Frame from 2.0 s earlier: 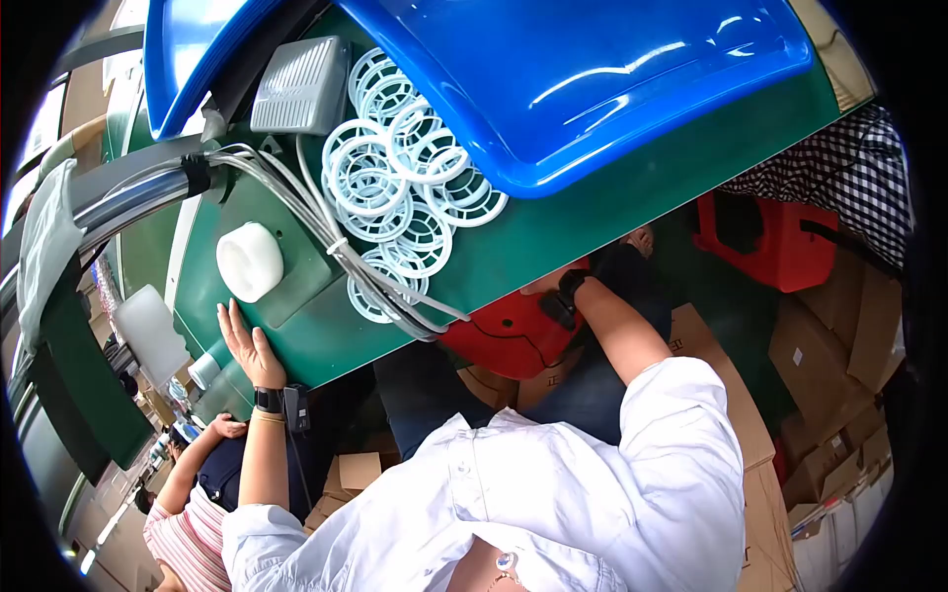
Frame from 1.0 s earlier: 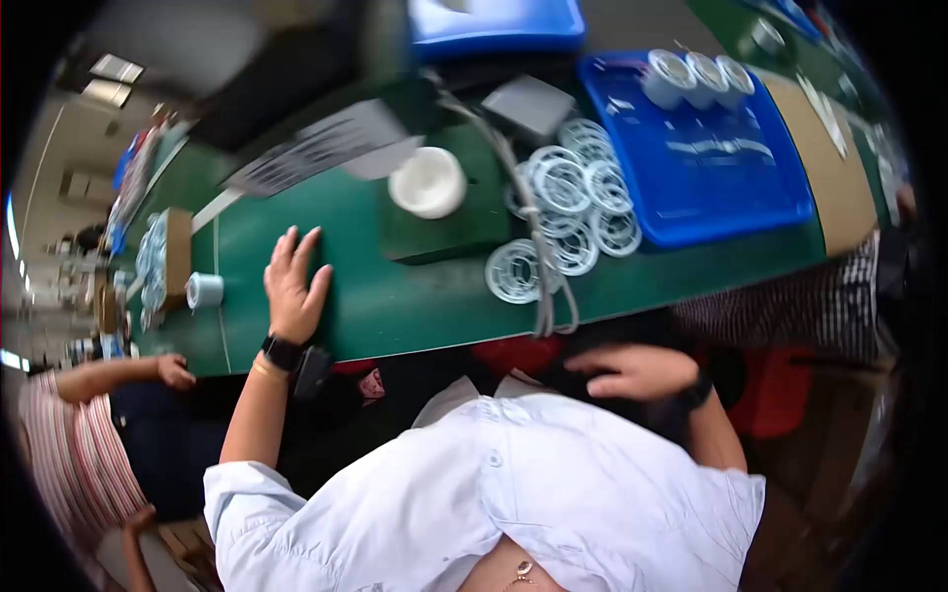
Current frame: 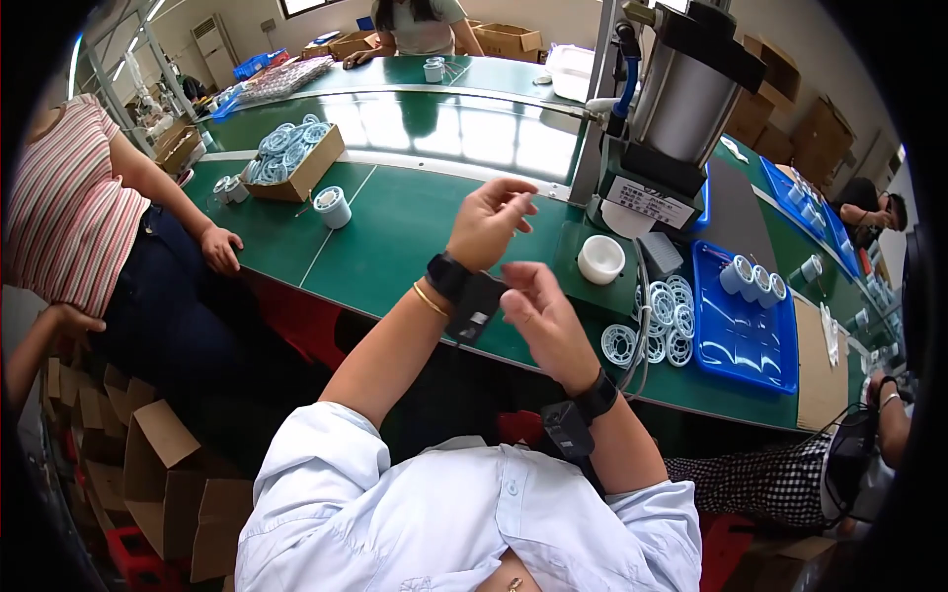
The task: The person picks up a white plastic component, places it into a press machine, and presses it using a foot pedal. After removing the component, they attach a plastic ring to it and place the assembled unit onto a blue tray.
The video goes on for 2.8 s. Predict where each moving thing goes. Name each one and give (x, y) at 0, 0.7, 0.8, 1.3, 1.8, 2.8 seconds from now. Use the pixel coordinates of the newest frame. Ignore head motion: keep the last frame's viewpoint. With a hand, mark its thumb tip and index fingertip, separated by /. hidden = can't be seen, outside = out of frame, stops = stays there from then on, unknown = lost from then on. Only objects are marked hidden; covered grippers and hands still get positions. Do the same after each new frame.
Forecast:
left hand: (534, 206)/(542, 197) (607, 362)/(610, 351) (622, 369)/(625, 357) (464, 203)/(464, 199) (472, 212)/(472, 202) (543, 228)/(543, 225)
right hand: (500, 299)/(497, 284) (667, 255)/(664, 253) (681, 257)/(678, 253) (793, 543)/outside (797, 431)/(765, 449) (744, 386)/(734, 380)

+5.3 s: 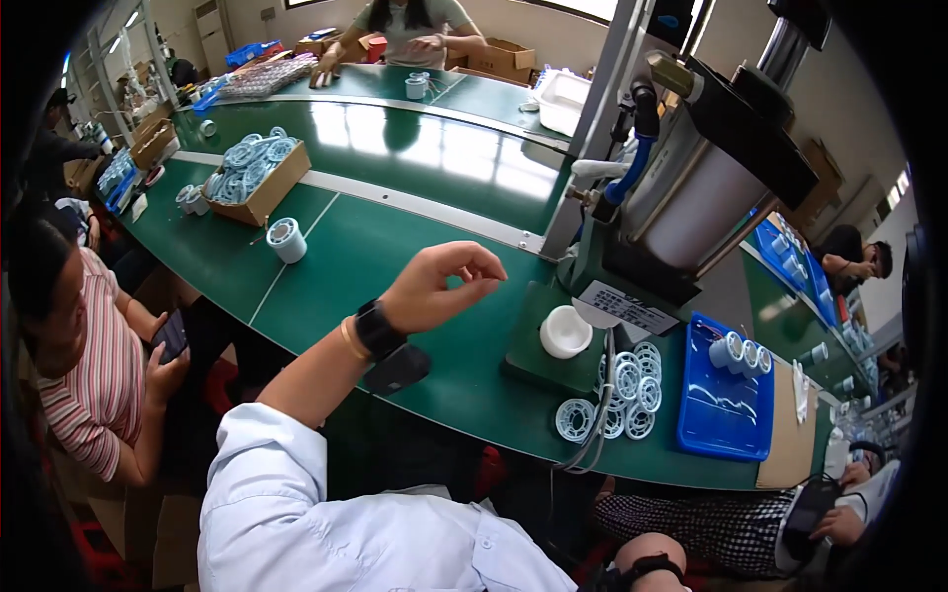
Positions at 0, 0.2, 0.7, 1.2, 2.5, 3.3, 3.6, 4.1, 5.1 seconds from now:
left hand: (493, 288)/(496, 283) (468, 449)/(484, 443) unknown

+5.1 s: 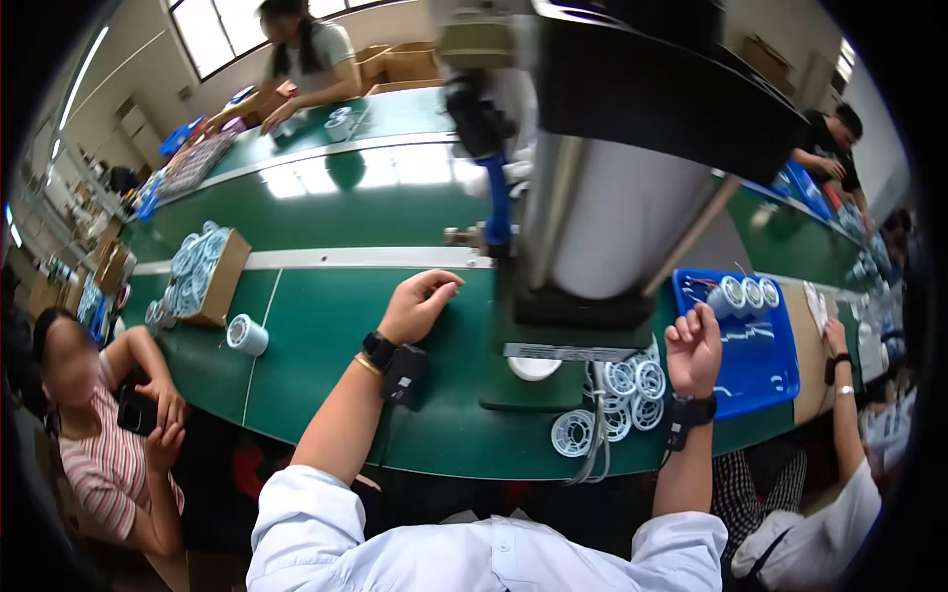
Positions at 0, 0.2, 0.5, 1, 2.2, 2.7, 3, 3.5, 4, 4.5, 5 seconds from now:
left hand: (455, 288)/(462, 284) (454, 288)/(462, 284) (442, 294)/(451, 282) (445, 296)/(452, 272) (448, 290)/(451, 282) (445, 286)/(445, 283) (433, 272)/(437, 272) (628, 431)/(630, 410) (603, 413)/(604, 407) (495, 308)/(497, 299) (317, 377)/(306, 348)
right hand: (710, 310)/(703, 311) (707, 311)/(699, 313) (697, 313)/(690, 313) (690, 415)/(704, 394) (607, 404)/(603, 381) (679, 358)/(683, 338) (714, 326)/(718, 313) (677, 286)/(691, 270) (650, 315)/(651, 302) (460, 429)/(467, 404) (712, 317)/(715, 296)

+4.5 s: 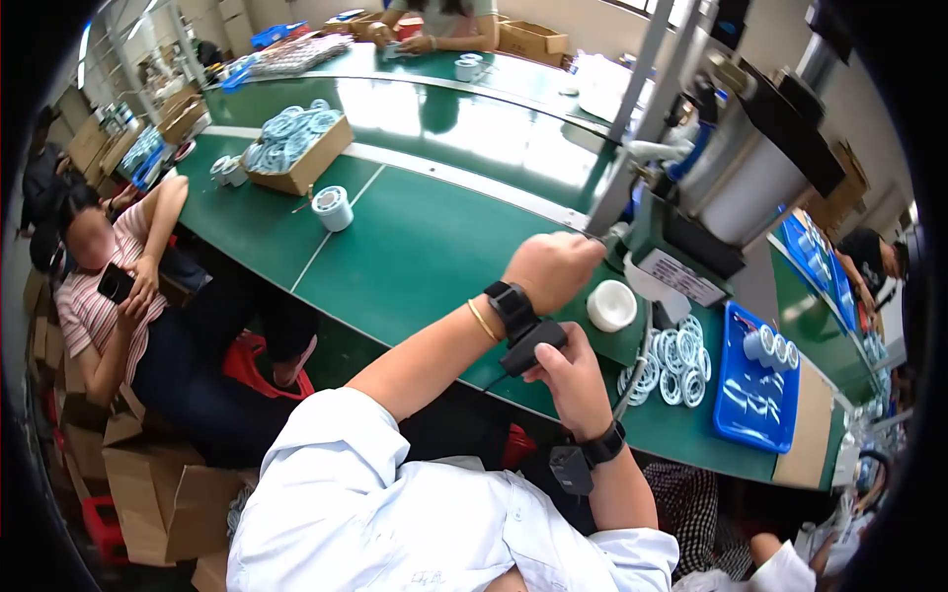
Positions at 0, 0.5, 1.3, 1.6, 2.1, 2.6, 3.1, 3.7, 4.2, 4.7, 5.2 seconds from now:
white cylindrical component with wires: (333, 209) (333, 209) (333, 209) (333, 209) (333, 209) (385, 215) (488, 243) (613, 306) stops
left hand: (589, 258)/(593, 252) (387, 272)/(392, 240) (194, 315)/(155, 274) (206, 305)/(185, 261) (303, 253)/(275, 206) (376, 225)/(373, 191) (491, 268)/(491, 228) (613, 322)/(623, 276) (588, 300)/(594, 263) (521, 231)/(525, 228) (513, 219)/(520, 214)
right hand: (534, 349)/(536, 335) (742, 341)/(748, 324) (740, 345)/(768, 321) (737, 346)/(766, 321) (715, 346)/(743, 318) (712, 344)/(724, 325) (726, 352)/(732, 333) (725, 351)/(726, 331) (679, 333)/(672, 321) (659, 332)/(658, 351) (617, 318)/(626, 312)

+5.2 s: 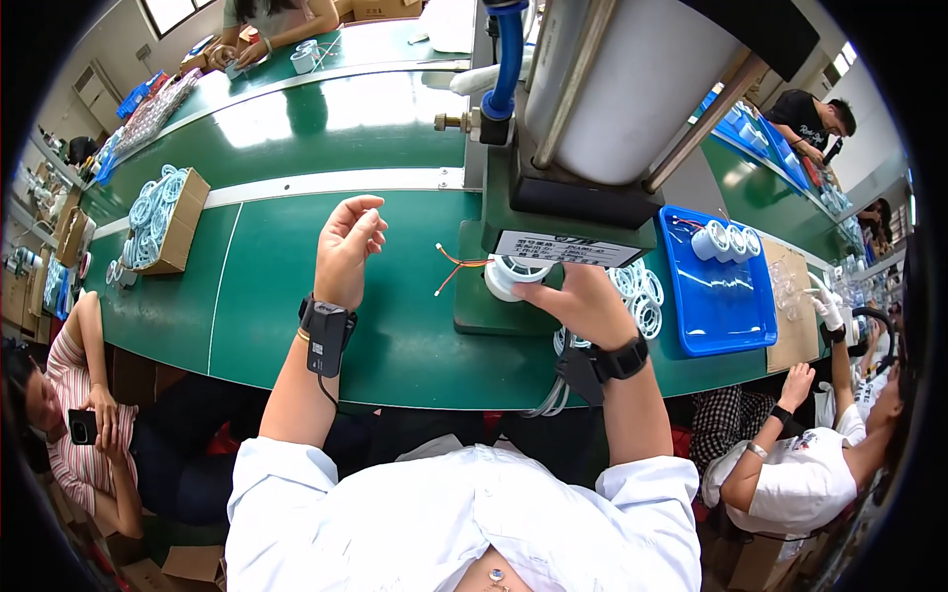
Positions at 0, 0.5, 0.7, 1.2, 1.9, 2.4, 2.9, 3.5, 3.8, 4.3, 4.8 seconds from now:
white cylindrical component with wires: (517, 274) (708, 270) (693, 252) (706, 237) (713, 232) (713, 232) hidden hidden hidden hidden hidden
white cylindrical component with wires: (748, 243) (748, 243) (748, 243) (748, 243) (746, 267) (686, 237) (693, 238) hidden hidden hidden hidden
left hand: (370, 216)/(377, 205) (363, 223)/(369, 210) (366, 221)/(371, 211) (373, 234)/(378, 220) (375, 239)/(383, 226) (377, 244)/(384, 235) (415, 231)/(415, 227) (409, 203)/(411, 204) (402, 204)/(404, 203) (401, 219)/(400, 213) (401, 217)/(398, 215)
right hand: (519, 285)/(530, 269) (688, 277)/(710, 250) (683, 265)/(704, 233) (700, 249)/(713, 221) (740, 273)/(755, 263) (681, 251)/(696, 234) (714, 241)/(704, 231) (710, 246)/(697, 244) (702, 243)/(692, 245) (672, 238)/(663, 246) (686, 239)/(676, 239)

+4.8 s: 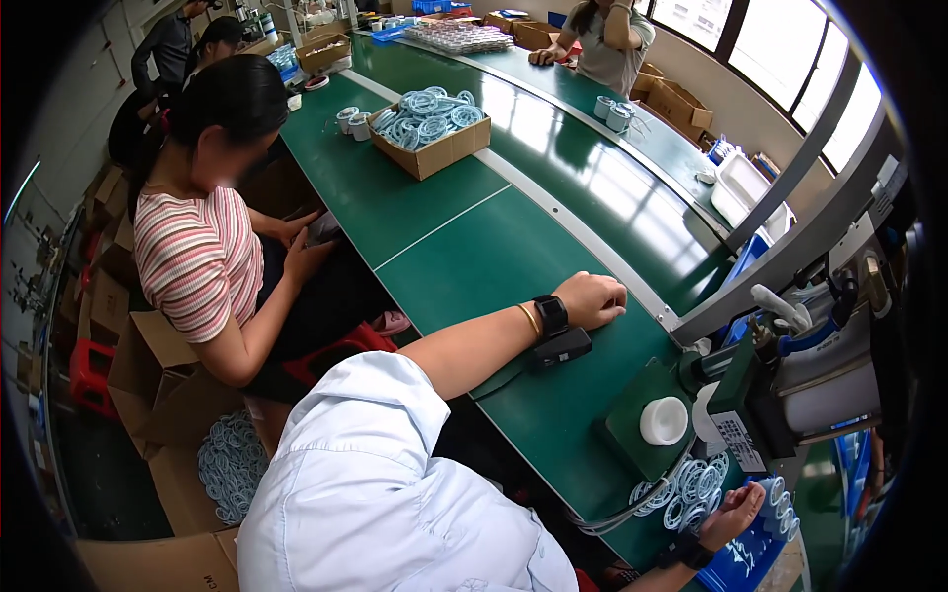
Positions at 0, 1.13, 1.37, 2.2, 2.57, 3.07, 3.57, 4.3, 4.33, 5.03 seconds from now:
left hand: (618, 312)/(617, 308) (446, 580)/(517, 577) outside/(532, 577) (492, 545)/(530, 535) (539, 467)/(567, 461) (645, 197)/(631, 228) (599, 275)/(600, 279) unknown
right hand: (759, 489)/(753, 484) (773, 503)/(758, 509) (772, 502)/(755, 510) (771, 509)/(763, 507) (769, 506)/(756, 509) (772, 503)/(757, 510) (771, 499)/(756, 505) (767, 500)/(761, 496) (768, 501)/(761, 497) (775, 501)/(763, 503)

